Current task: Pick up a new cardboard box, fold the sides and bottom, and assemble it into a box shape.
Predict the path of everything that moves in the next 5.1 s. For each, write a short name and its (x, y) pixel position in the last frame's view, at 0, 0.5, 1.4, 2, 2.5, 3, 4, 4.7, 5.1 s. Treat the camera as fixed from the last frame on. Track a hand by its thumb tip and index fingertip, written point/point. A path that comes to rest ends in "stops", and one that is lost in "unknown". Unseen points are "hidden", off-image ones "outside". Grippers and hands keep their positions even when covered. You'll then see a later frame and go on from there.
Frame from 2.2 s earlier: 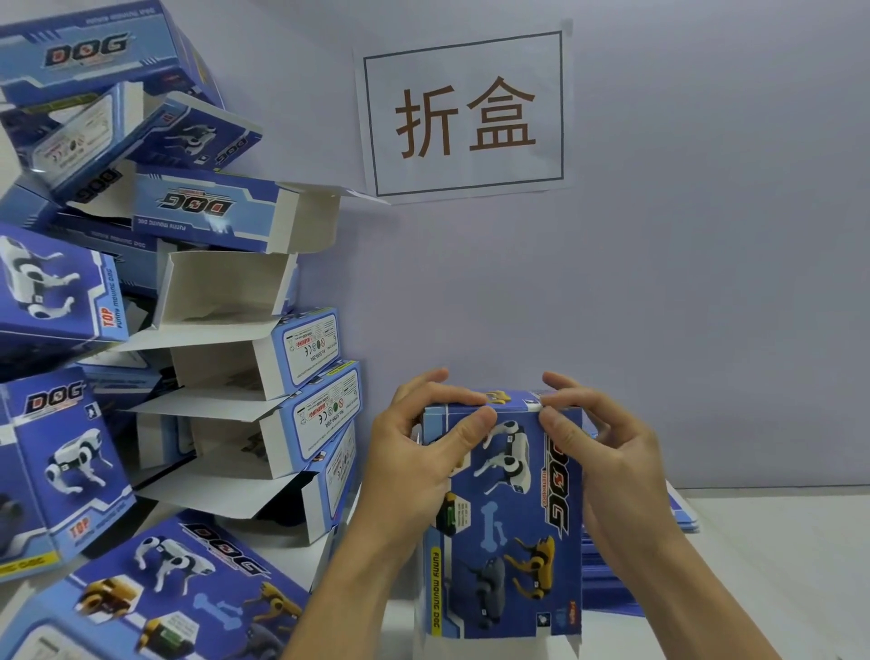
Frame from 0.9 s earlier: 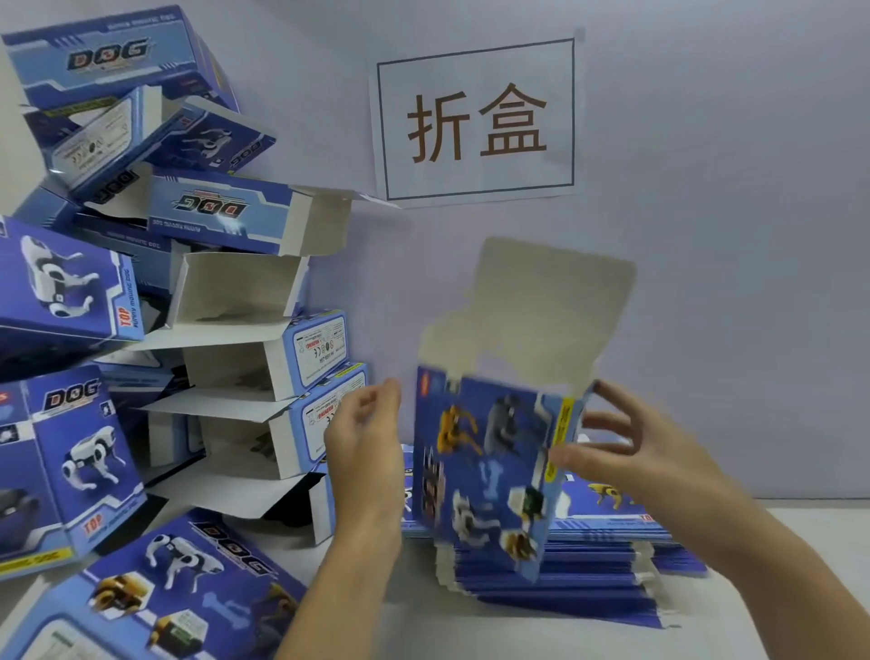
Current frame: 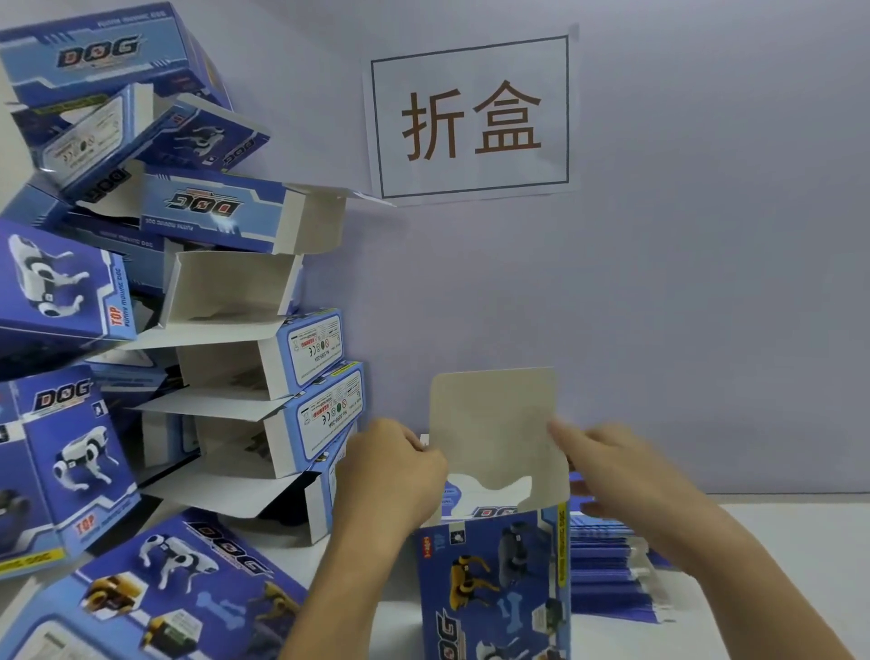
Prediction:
blue robot dog cardboard box: (495, 578) (506, 582) (500, 568) (508, 556) (516, 578) (525, 579) (560, 608) (553, 619) (551, 621)
left hand: (423, 444)/(420, 479) (423, 450)/(425, 485) (423, 451)/(425, 442) (442, 404)/(429, 374) (402, 410)/(411, 420) (405, 419)/(418, 401) (483, 403)/(494, 385) (478, 407)/(494, 369) (473, 413)/(494, 399)
right hand: (543, 421)/(551, 477) (576, 461)/(571, 483) (563, 465)/(550, 442) (541, 510)/(532, 444) (560, 569)/(513, 467) (574, 564)/(522, 472) (604, 400)/(565, 385) (585, 396)/(561, 355) (578, 396)/(558, 379)

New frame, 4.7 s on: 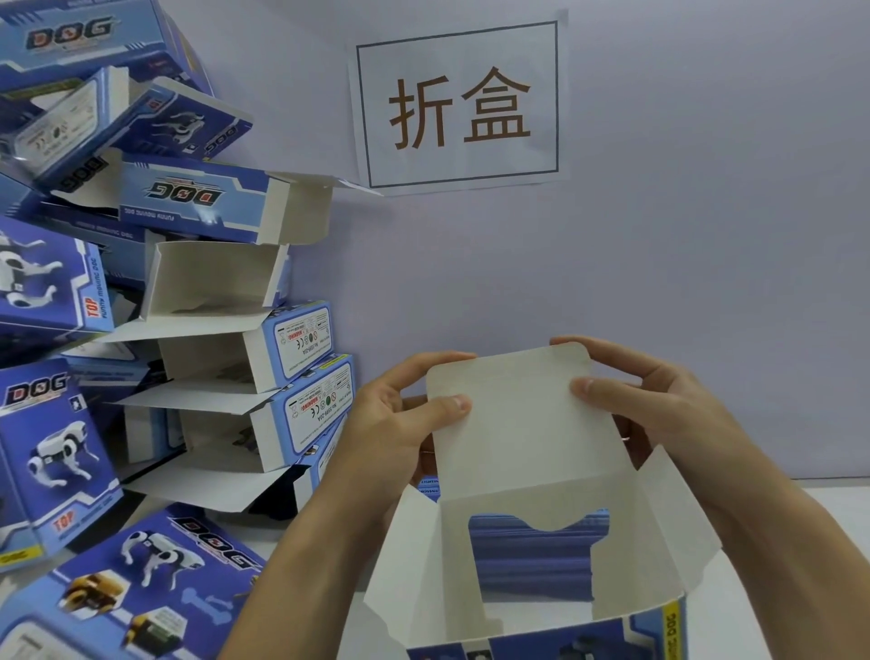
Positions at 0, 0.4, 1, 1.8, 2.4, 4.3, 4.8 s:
blue robot dog cardboard box: (541, 606) (540, 608) (483, 579) (475, 512) (529, 480) (550, 423) (550, 432)
left hand: (466, 396)/(482, 358) (461, 403)/(482, 387) (395, 402)/(393, 400) (421, 392)/(423, 390) (509, 435)/(496, 424) (503, 456)/(470, 375) unknown
right hand: (573, 384)/(549, 343) (567, 384)/(547, 367) (543, 533)/(494, 435) (499, 408)/(471, 405) (564, 388)/(551, 373) (529, 493)/(535, 469) unknown

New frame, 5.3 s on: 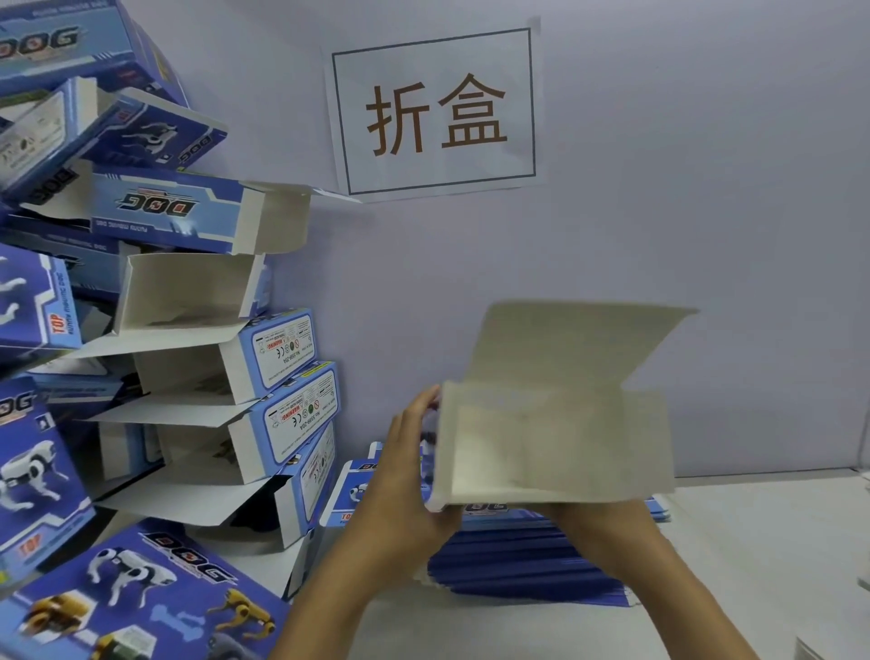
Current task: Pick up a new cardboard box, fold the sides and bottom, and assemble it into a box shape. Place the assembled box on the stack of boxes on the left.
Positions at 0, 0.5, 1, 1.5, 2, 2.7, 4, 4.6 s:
blue robot dog cardboard box: (530, 442) (515, 403) (377, 99) outside hidden hidden hidden hidden
blue robot dog cardboard box: (483, 512) (483, 512) (483, 512) (483, 512) (483, 512) (470, 454) (520, 440) (528, 448)
left hand: (476, 491)/(450, 410) (465, 484)/(442, 381) (333, 106)/(302, 145) outside (491, 413)/(491, 388) (462, 469)/(463, 444) (478, 422)/(454, 409) (519, 421)/(484, 406)
right hand: (521, 493)/(552, 495) (493, 478)/(499, 457) (514, 447)/(509, 409) (532, 503)/(525, 455) (557, 489)/(535, 475) (564, 467)/(558, 443) (592, 413)/(593, 379) (589, 418)/(583, 394)

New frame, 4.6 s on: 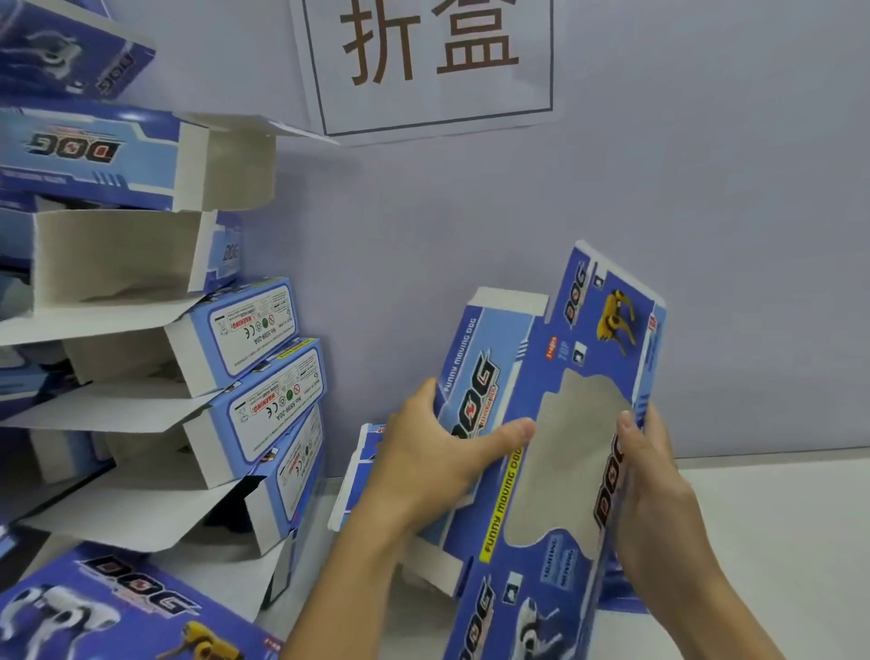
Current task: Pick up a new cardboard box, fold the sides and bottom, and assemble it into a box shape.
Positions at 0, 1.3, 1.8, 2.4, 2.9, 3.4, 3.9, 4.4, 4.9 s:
blue robot dog cardboard box: (544, 456) (472, 366) (548, 413) (536, 476) (514, 468) (524, 476) (494, 488) (482, 493) (469, 495)
left hand: (533, 423)/(489, 398) (512, 402)/(393, 331) (612, 452)/(626, 359) (503, 398)/(454, 366) (504, 421)/(482, 400) (474, 392)/(474, 385) (467, 382)/(405, 327) (461, 375)/(403, 327) (458, 374)/(405, 316)
right hand: (616, 416)/(605, 381) (521, 399)/(504, 340) (550, 357)/(525, 361) (577, 516)/(534, 447) (562, 421)/(546, 387) (563, 440)/(552, 416) (513, 429)/(548, 370) (513, 379)/(550, 308) (498, 380)/(531, 313)

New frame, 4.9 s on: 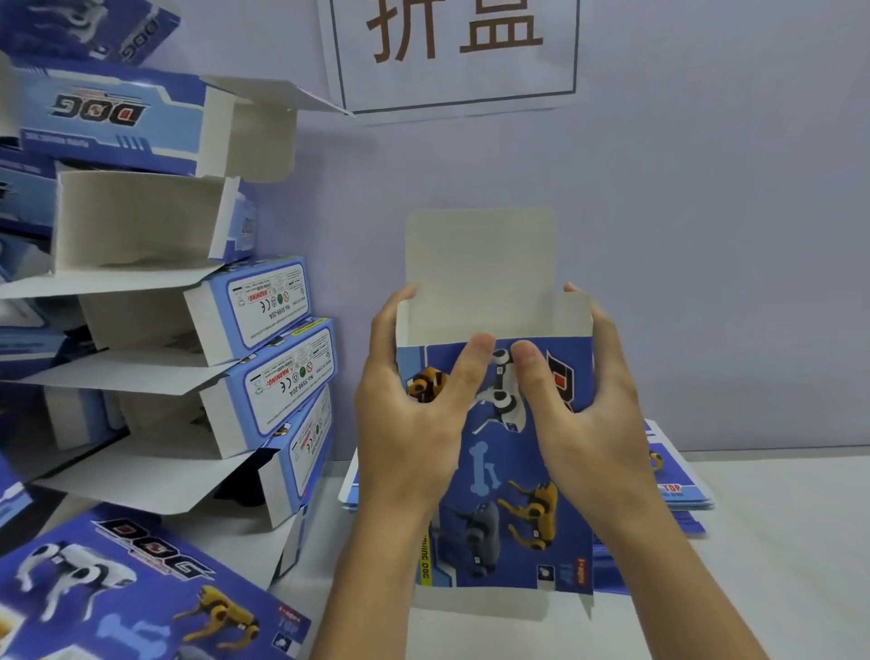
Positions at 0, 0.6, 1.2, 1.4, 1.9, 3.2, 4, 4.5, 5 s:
blue robot dog cardboard box: (496, 460) (506, 465) (507, 471) (504, 473) (501, 472) (501, 469) (527, 514) (540, 537) (602, 571)
left hand: (486, 339)/(430, 285) (407, 333)/(452, 328) (419, 342)/(420, 305) (415, 340)/(422, 273) (400, 322)/(445, 309) (370, 341)/(426, 321) (402, 354)/(438, 360) (418, 393)/(437, 390) (478, 413)/(492, 403)
right hand: (525, 347)/(557, 286) (526, 338)/(526, 329) (557, 343)/(560, 305) (557, 344)/(533, 291) (570, 336)/(559, 331) (549, 346)/(510, 328) unknown

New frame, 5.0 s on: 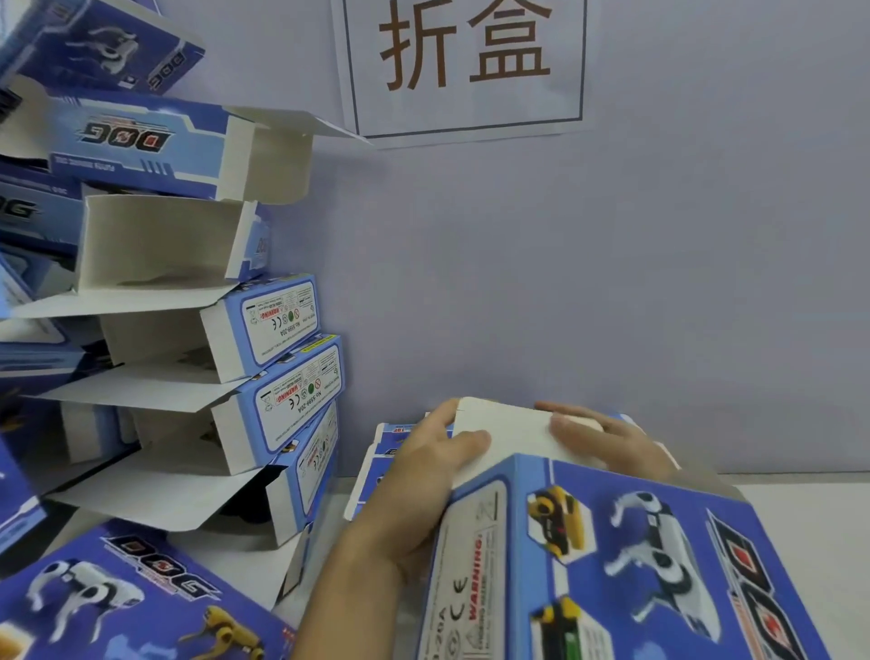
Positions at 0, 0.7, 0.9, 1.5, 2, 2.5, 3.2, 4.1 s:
blue robot dog cardboard box: (612, 599) (591, 612) (586, 612) (579, 561) (546, 492) (507, 503) (509, 509) (511, 502)
left hand: (486, 434)/(500, 424) (494, 441)/(499, 426) (491, 453)/(503, 449) (393, 384)/(385, 385) (520, 373)/(489, 338) (417, 342)/(430, 383) (414, 369)/(443, 363) (464, 365)/(461, 368)
right hand: (542, 417)/(525, 407) (533, 448)/(515, 421) (523, 457)/(515, 444) (567, 448)/(519, 431) (571, 389)/(579, 326) (550, 371)/(509, 362) (553, 377)/(532, 376) (555, 372)/(539, 360)

